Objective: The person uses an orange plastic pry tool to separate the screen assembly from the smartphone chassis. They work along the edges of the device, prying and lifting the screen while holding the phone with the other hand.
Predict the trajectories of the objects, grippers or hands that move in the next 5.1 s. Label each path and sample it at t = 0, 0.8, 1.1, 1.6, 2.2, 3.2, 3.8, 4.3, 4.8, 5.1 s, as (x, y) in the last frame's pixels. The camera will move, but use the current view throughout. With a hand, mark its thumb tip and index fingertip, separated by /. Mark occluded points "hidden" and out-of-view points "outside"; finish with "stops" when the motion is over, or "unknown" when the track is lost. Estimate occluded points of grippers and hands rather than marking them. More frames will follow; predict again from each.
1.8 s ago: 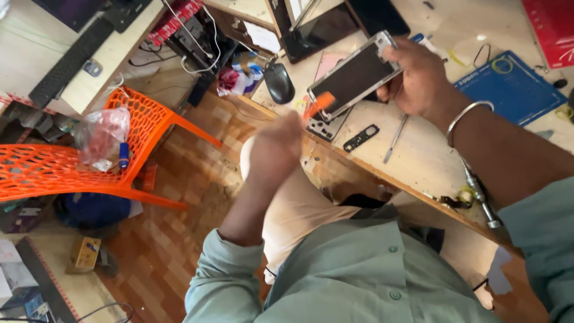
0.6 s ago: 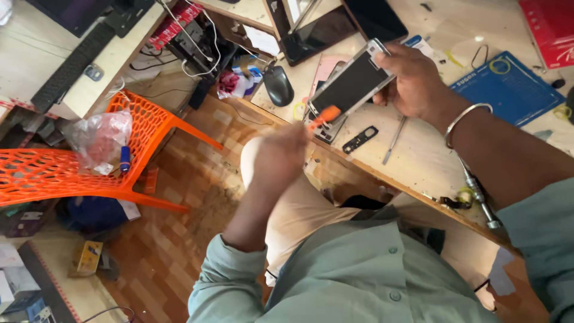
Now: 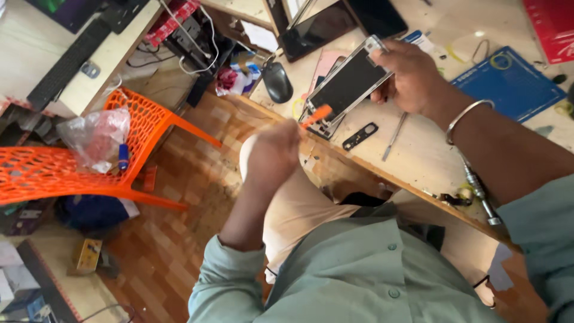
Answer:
orange plastic tool: (315, 118) (318, 125) (316, 126) (295, 106) (307, 109) (316, 111) (328, 111) (327, 110) (325, 104) (307, 100)
smartphone chassis with black panel: (351, 81) (351, 86) (351, 87) (346, 85) (348, 85) (367, 76) (368, 88) (357, 90) (362, 98) (364, 103)
left hand: (296, 131)/(292, 133) (298, 139)/(291, 142) (295, 142)/(291, 143) (286, 124)/(281, 130) (296, 126)/(287, 130) (303, 123)/(295, 125) (313, 122)/(302, 128) (310, 120)/(300, 121) (306, 114)/(299, 115) (296, 110)/(289, 113)
right hand: (378, 54)/(367, 57) (378, 57)/(367, 57) (376, 60)/(367, 60) (376, 59)/(366, 62) (378, 58)/(369, 60) (370, 59)/(377, 54) (366, 65)/(376, 50) (361, 62)/(359, 51) (361, 67)/(357, 57) (358, 72)/(356, 58)

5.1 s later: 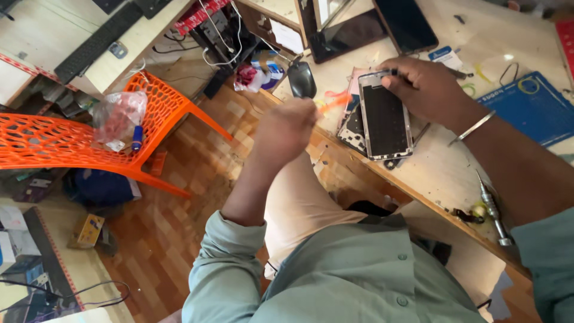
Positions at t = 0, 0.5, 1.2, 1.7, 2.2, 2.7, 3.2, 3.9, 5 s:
orange plastic tool: (330, 105) (348, 104) (352, 111) (350, 109) (358, 125) (356, 126) (343, 104) (346, 118) (341, 120)
smartphone chassis with black panel: (385, 115) (384, 113) (393, 120) (391, 117) (389, 111) (387, 112) (386, 112) (393, 85) (391, 109)
left hand: (318, 114)/(310, 116) (328, 121)/(323, 119) (328, 123)/(327, 123) (329, 124)/(324, 125) (333, 134)/(329, 132) (334, 134)/(330, 134) (320, 117)/(319, 118) (329, 129)/(324, 131) (326, 131)/(320, 131)
right hand: (383, 84)/(382, 70) (383, 92)/(379, 71) (383, 96)/(375, 81) (380, 96)/(377, 69) (383, 101)/(385, 65) (381, 101)/(378, 66) (382, 102)/(380, 68) (398, 86)/(406, 57) (393, 88)/(394, 85)

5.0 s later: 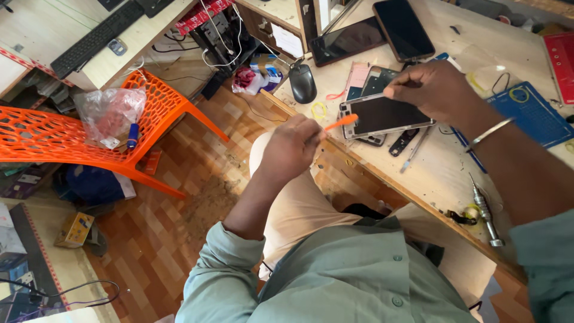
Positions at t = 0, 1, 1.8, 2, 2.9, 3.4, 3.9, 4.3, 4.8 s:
orange plastic tool: (339, 123) (329, 121) (331, 140) (326, 112) (332, 135) (331, 126) (333, 118) (353, 127) (356, 129)
smartphone chassis with black panel: (387, 114) (383, 116) (383, 118) (382, 117) (383, 117) (377, 105) stops
left hand: (324, 133)/(318, 133) (310, 132)/(303, 132) (315, 146)/(310, 143) (309, 122)/(303, 121) (311, 142)/(311, 142) (316, 139)/(311, 136) (316, 133)/(317, 132) (336, 144)/(333, 146) (333, 150)/(336, 149)
right hand: (390, 94)/(390, 91) (383, 101)/(386, 95) (381, 103)/(384, 97) (381, 103)/(384, 97) (381, 102)/(385, 95) (381, 88)/(390, 84) stops

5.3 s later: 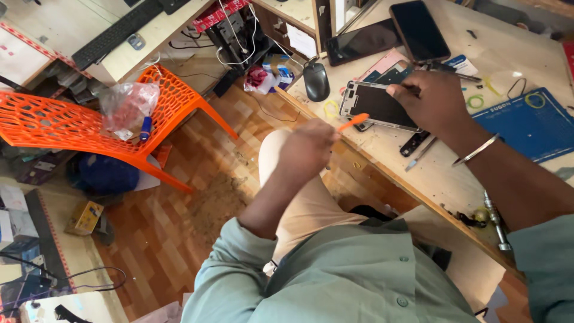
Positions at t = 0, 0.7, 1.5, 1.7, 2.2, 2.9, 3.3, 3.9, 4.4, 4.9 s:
orange plastic tool: (352, 123) (336, 107) (363, 101) (347, 96) (373, 95) (360, 95) (371, 94) (336, 87) (344, 79) (364, 113)
smartphone chassis with black panel: (384, 106) (385, 107) (387, 116) (388, 114) (390, 115) (389, 113) (388, 113) (388, 114) (394, 97) (399, 116)
left hand: (336, 138)/(334, 137) (322, 119)/(316, 118) (341, 111)/(341, 110) (333, 104)/(325, 104) (355, 103)/(350, 101) (340, 104)/(339, 102) (351, 101)/(350, 99) (321, 99)/(315, 99) (335, 96)/(329, 86) (349, 128)/(344, 125)
right hand: (390, 91)/(403, 90) (388, 94)/(401, 92) (389, 100)/(398, 94) (390, 102)/(397, 94) (392, 103)/(398, 95) (392, 103)/(399, 94) (392, 103)/(397, 93) (391, 103)/(397, 94) (432, 72)/(427, 57) (405, 79)/(411, 73)

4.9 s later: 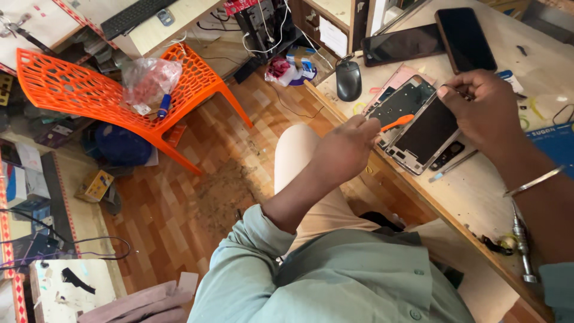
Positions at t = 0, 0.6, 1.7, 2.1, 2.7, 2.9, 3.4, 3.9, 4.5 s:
orange plastic tool: (396, 124) (385, 144) (388, 148) (431, 95) (389, 151) (407, 122) (415, 116) (392, 142) (418, 109)
left hand: (377, 137)/(372, 133) (363, 160)/(362, 157) (359, 172)/(368, 166) (403, 123)/(412, 111) (362, 175)/(369, 169) (380, 147)/(390, 137) (388, 147)/(403, 130) (364, 167)/(372, 160) (392, 137)/(402, 125)
right hand: (442, 94)/(448, 88) (438, 93)/(446, 88) (451, 86)/(454, 86) (453, 81)/(452, 83) (448, 86)/(449, 86) (448, 85)/(451, 84) (448, 87)/(449, 86) (447, 85)/(451, 84) (454, 79)/(448, 87)

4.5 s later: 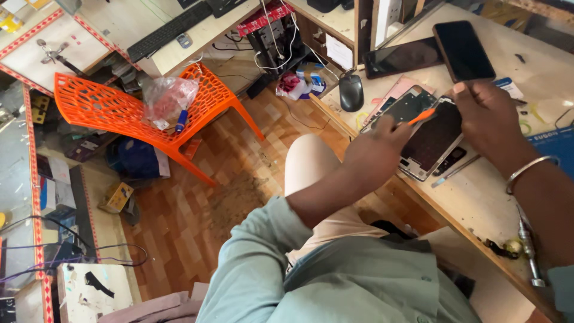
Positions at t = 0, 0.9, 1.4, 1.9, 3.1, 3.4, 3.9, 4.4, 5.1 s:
orange plastic tool: (420, 118) (438, 100) (386, 157) (429, 108) (437, 101) (411, 129) (396, 145) (432, 105) (403, 137)
left hand: (396, 146)/(405, 133) (418, 127)/(423, 115) (362, 183)/(370, 174) (410, 136)/(418, 122) (420, 130)/(425, 117) (391, 157)/(398, 147) (372, 175)/(384, 161) (412, 133)/(417, 122) (378, 166)/(391, 152)

